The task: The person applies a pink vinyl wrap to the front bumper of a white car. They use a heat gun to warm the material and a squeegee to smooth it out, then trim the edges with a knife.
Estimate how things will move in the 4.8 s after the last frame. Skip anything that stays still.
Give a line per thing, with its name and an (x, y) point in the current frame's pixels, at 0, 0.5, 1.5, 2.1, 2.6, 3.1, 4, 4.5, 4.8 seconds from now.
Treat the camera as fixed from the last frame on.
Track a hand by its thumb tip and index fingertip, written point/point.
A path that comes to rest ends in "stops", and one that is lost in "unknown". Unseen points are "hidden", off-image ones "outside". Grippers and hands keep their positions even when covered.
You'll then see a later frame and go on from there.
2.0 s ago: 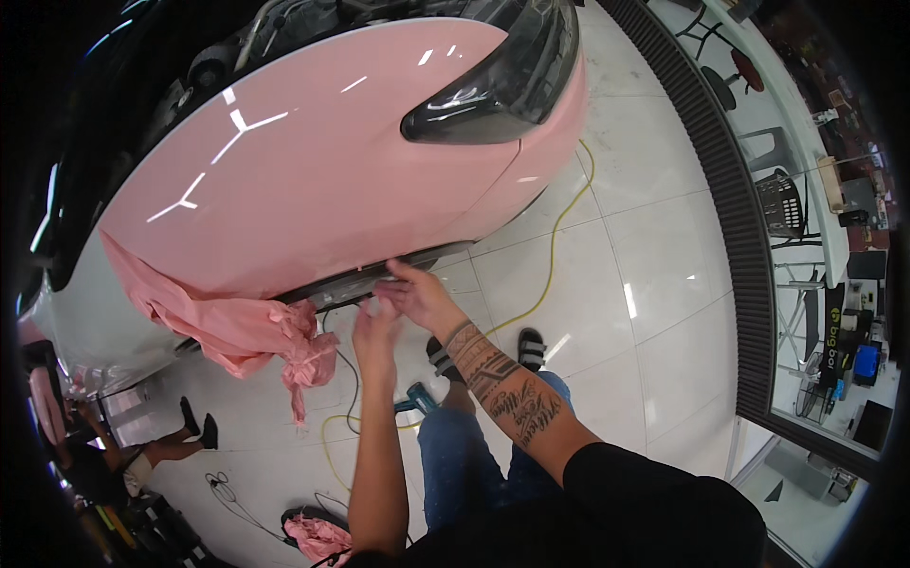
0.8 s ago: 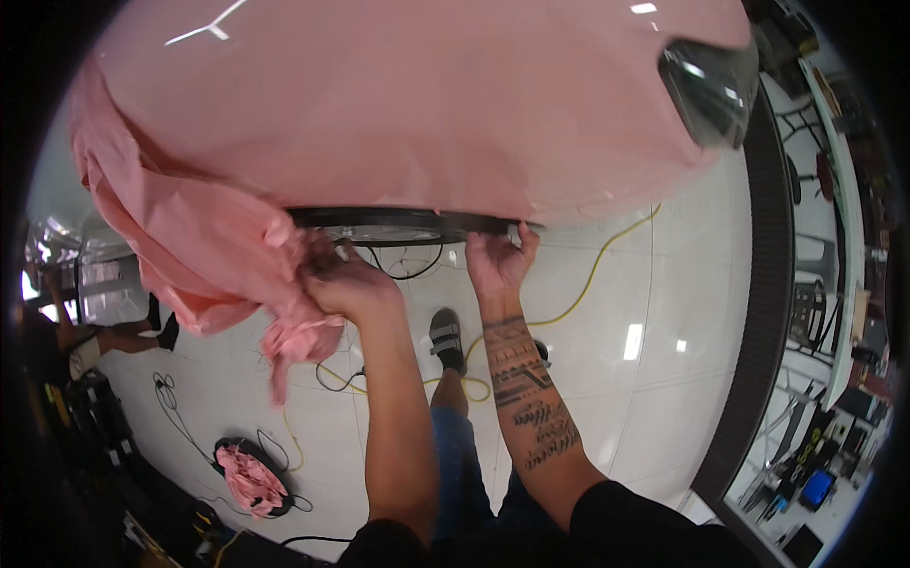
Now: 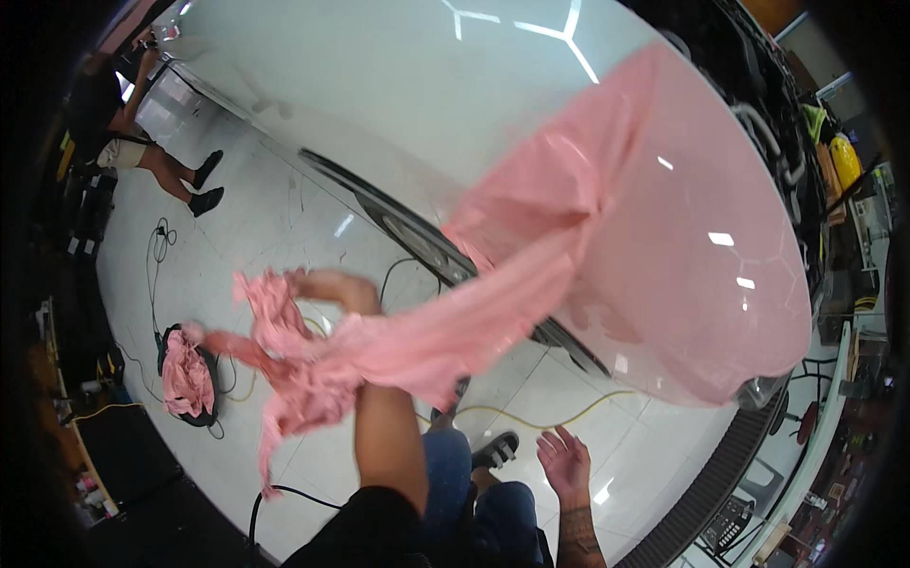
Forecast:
crumpled pink vinyl strip: (412, 348) (405, 318) (432, 281) (459, 298) (433, 244) stops
black wheel arch trim: (434, 241) (434, 241) (460, 206) (451, 214) (483, 258) (489, 270) (498, 268) (499, 277) (501, 285)
left hand: (338, 218)/(343, 209) (303, 167)/(306, 164) (318, 147)/(348, 141) (419, 345)/(424, 338) (554, 305)/(534, 281) (538, 302)/(523, 281) (573, 334)/(557, 309) (561, 327)/(548, 304) (572, 338)/(558, 309)
right hand: (580, 439)/(560, 429) (570, 439)/(548, 438) (597, 430)/(575, 437) (563, 449)/(553, 452) (530, 405)/(527, 396) (601, 365)/(575, 349) (592, 364)/(590, 340) (578, 354)/(583, 355) (584, 352)/(585, 351)

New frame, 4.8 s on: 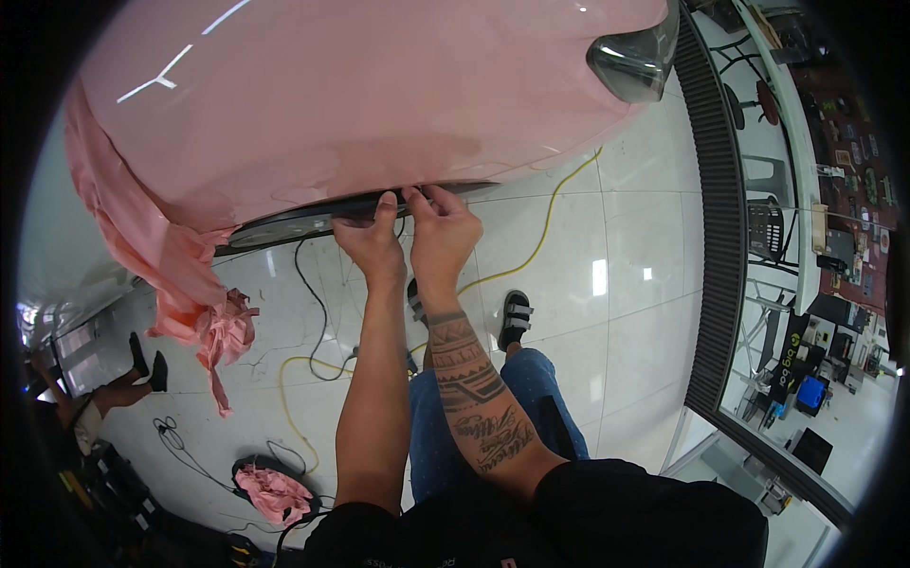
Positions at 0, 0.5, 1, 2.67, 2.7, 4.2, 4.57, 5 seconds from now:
crumpled pink vinyl strip: (168, 263) (168, 263) (168, 263) (207, 329) (206, 319) (237, 254) (268, 291) (236, 439)
black wheel arch trim: (324, 209) (312, 204) (302, 193) (251, 207) (255, 200) (327, 109) (361, 122) (392, 153)
left hand: (389, 192)/(360, 182) (397, 189)/(363, 182) (400, 182)/(365, 178) (402, 185)/(374, 166) (411, 176)/(377, 158) (412, 161)/(361, 162) (402, 159)/(340, 170) (296, 205)/(288, 206)
right hand: (413, 191)/(420, 189) (427, 187)/(430, 188) (446, 176)/(446, 178) (298, 261)/(277, 251) (292, 253)/(273, 242) (240, 209)/(235, 219) (237, 250)/(234, 264) (326, 374)/(324, 361)

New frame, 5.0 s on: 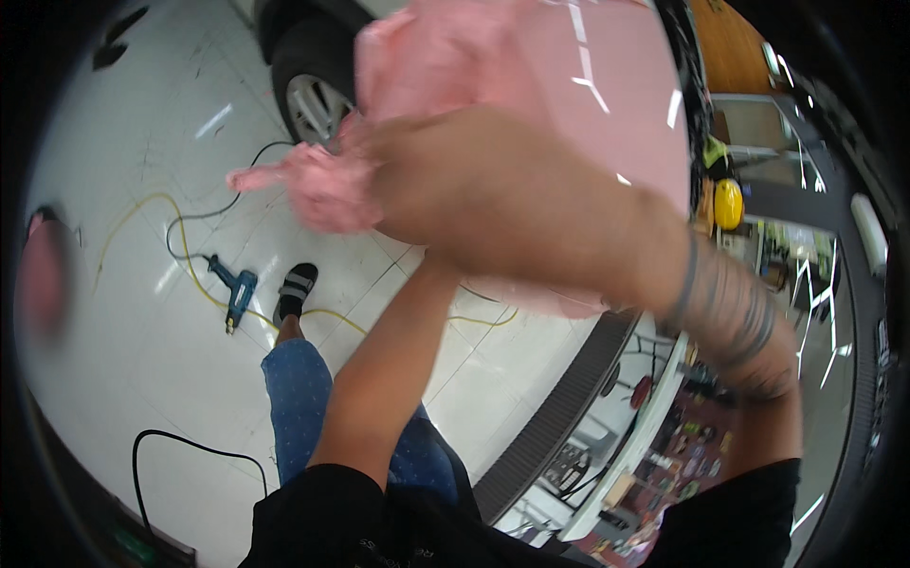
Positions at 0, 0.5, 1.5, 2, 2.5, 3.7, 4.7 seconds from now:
crumpled pink vinyl strip: (363, 149) (374, 74) (351, 49) (368, 34) (356, 51) (375, 32) (405, 31)
pink vinyl fender wrap sheet: (604, 106) (604, 106) (566, 131) (582, 139) (568, 142) (573, 154) (580, 166)
black wheel arch trim: (469, 181) (428, 212) stops
left hand: (469, 143)/(461, 135) (450, 98)/(454, 113) (450, 132)/(441, 154) (460, 123)/(454, 140) (474, 193)/(464, 183) (476, 179)/(476, 182) (487, 188)/(488, 192)
right hand: (447, 230)/(440, 223) (376, 324)/(370, 311) (457, 147)/(453, 143) (460, 163)/(461, 162) (448, 231)/(442, 223) (476, 229)/(475, 219) (496, 255)/(500, 254)

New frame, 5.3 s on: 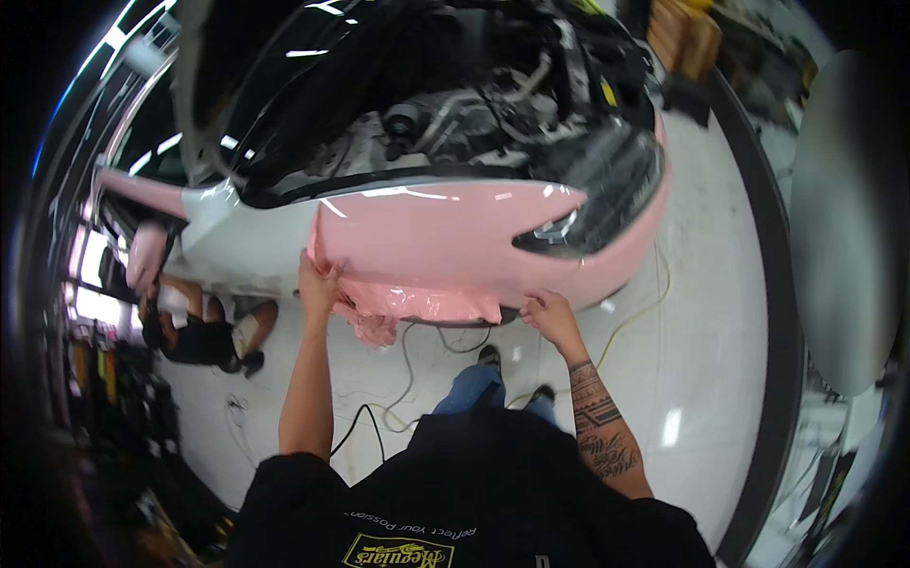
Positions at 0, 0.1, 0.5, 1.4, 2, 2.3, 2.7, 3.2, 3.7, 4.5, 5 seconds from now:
crumpled pink vinyl strip: (355, 315) (354, 317) (344, 320) (437, 279) (408, 290) (430, 299) (713, 332) (713, 438) (609, 475) (299, 518) (278, 531)
left hand: (338, 265)/(306, 251) (331, 262)/(300, 258) (341, 281)/(331, 266) (388, 244)/(395, 256) (310, 186)/(309, 185) (311, 194)/(311, 198) (295, 206)/(293, 200) (659, 432)/(663, 379) (589, 497)/(590, 468) (299, 533)/(281, 529) (272, 532)/(274, 539)
right hand: (529, 302)/(525, 298) (522, 262)/(516, 251) (440, 190)/(433, 166) (328, 229)/(344, 224) (334, 240)/(353, 241) (344, 246)/(353, 256) (814, 338)/(806, 341) (781, 360)/(758, 368) (658, 374)/(628, 357) (300, 509)/(302, 507) (359, 480)/(367, 471)

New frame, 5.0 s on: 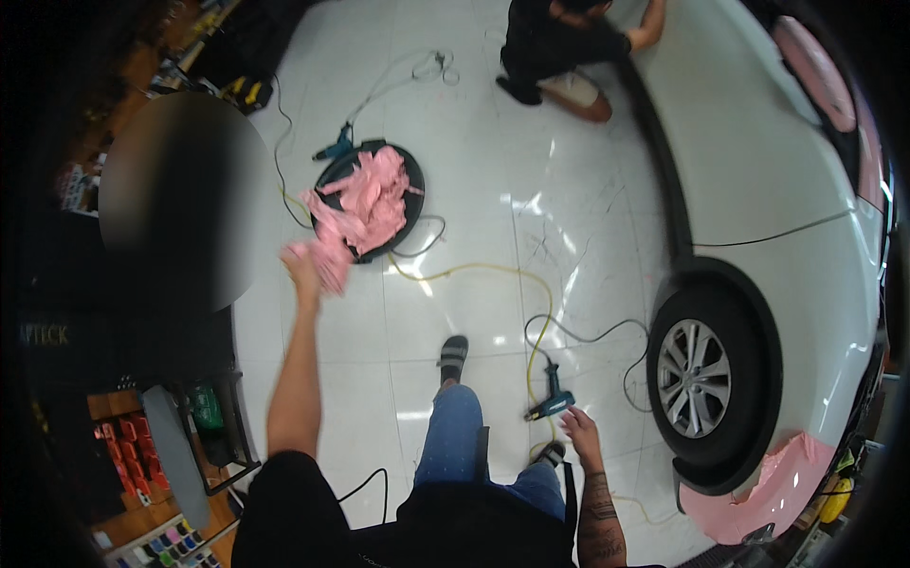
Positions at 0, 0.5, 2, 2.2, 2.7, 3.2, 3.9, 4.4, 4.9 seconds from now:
pink vinyl fender wrap sheet: (779, 490) (779, 490) (779, 490) (779, 490) (795, 470) (803, 462) (802, 471) (787, 481) (786, 478)
teal Makita heat gun: (555, 400) (555, 400) outside outside (784, 564) (796, 528) (781, 547) outside outside
left hand: (323, 243)/(305, 241) (427, 402)/(433, 383) (242, 218)/(238, 185) (639, 249)/(636, 232) (811, 438)/(819, 433) (819, 423)/(819, 417) (814, 432)/(819, 428) (803, 433)/(815, 421) (802, 426)/(812, 405)
right hand: (567, 424)/(569, 416) (512, 458)/(512, 455) outside/(742, 557) outside/(764, 552) outside/(773, 550) (775, 541)/(768, 523) (762, 551)/(756, 536) outside/(738, 563) outside

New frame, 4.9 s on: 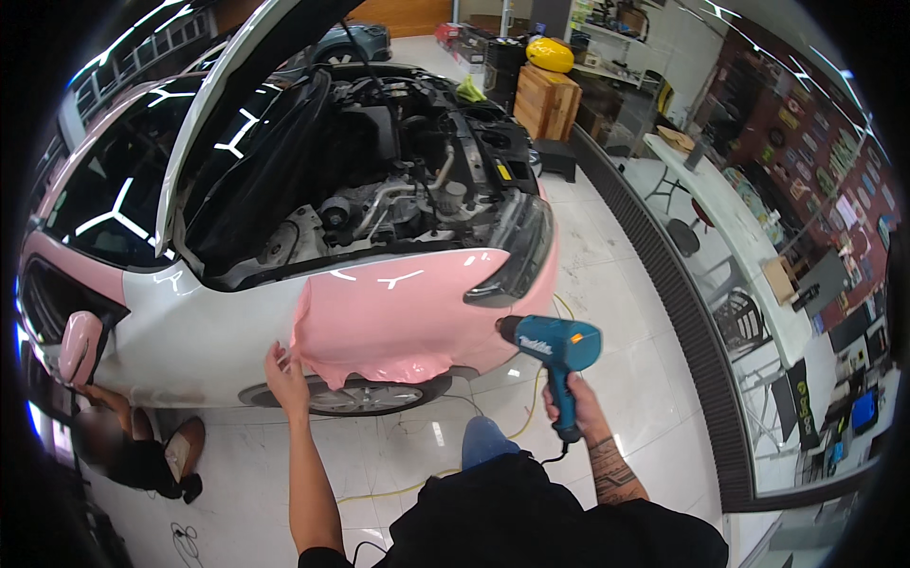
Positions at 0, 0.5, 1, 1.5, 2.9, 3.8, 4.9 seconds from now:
pink vinyl fender wrap sheet: (387, 319) (389, 303) (390, 308) (393, 304) (409, 332) (477, 403) (434, 373)
teal Makita heat gun: (556, 348) (485, 132) (440, 155) stops
left hand: (297, 358)/(277, 346) (304, 348)/(274, 341) (294, 366)/(283, 347) (300, 360)/(291, 342) (365, 366)/(362, 357) (470, 400)/(463, 394) (492, 393)/(464, 385)
right hand: (575, 373)/(554, 383) (491, 145)/(481, 150) (433, 166)/(436, 179) (477, 157)/(479, 162) (371, 273)/(364, 252) (366, 270)/(359, 249) (399, 339)/(402, 358)

